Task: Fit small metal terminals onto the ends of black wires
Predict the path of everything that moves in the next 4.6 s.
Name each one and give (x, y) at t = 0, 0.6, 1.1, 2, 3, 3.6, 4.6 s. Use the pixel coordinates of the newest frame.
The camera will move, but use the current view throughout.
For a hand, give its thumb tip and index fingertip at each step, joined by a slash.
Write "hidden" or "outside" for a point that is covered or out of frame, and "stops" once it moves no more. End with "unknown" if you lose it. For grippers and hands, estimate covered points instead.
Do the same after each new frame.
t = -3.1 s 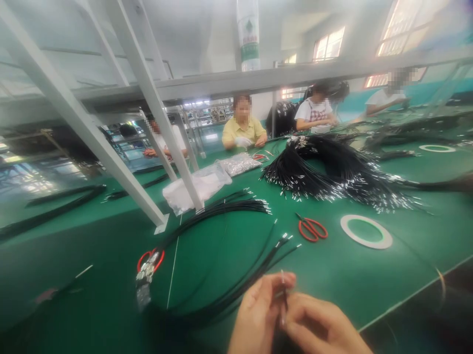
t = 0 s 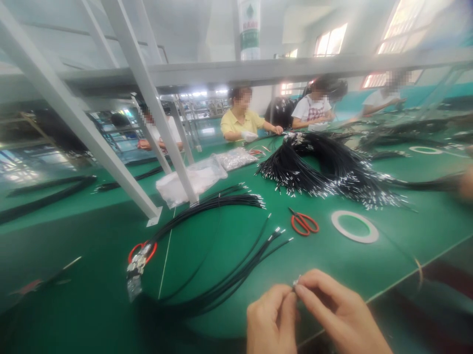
black wire: (294, 289) (299, 284) (290, 278) (283, 283) (284, 285) (285, 291) (286, 308)
small silver metal terminal: (295, 283) hidden hidden (285, 279) (285, 281) (286, 284) (285, 301)
left hand: (291, 292)/(303, 312) (293, 298)/(293, 280) (283, 289)/(287, 277) (289, 282)/(284, 283) (280, 283)/(278, 290) (283, 285)/(285, 305) (287, 299)/(288, 328)
right hand: (295, 286)/(296, 300) (296, 281)/(301, 300) (291, 278)/(288, 293) (282, 279)/(281, 293) (287, 282)/(283, 295) (285, 284)/(285, 299) (286, 302)/(288, 312)

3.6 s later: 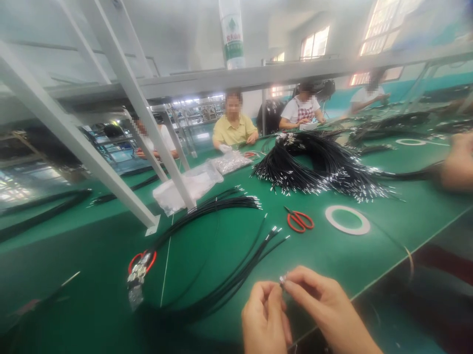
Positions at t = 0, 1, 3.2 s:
black wire: (282, 287) (282, 304) (326, 320)
small silver metal terminal: (282, 280) (282, 296) (318, 296)
left hand: (279, 281)/(284, 302) (282, 295)/(286, 322) (300, 314)/(309, 298)
right hand: (282, 280)/(282, 295) (281, 297)/(285, 307) (316, 294)/(320, 313)

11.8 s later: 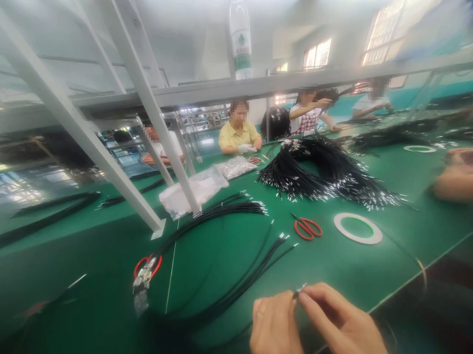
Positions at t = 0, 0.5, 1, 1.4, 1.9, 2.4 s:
black wire: (296, 296) (300, 297) (297, 292) (290, 293) (286, 293) (288, 297)
left hand: (289, 301)/(295, 297) (292, 303)/(296, 294) (288, 299)/(293, 290) (288, 291)/(288, 291) (286, 291)/(285, 291) (288, 291)/(286, 297)

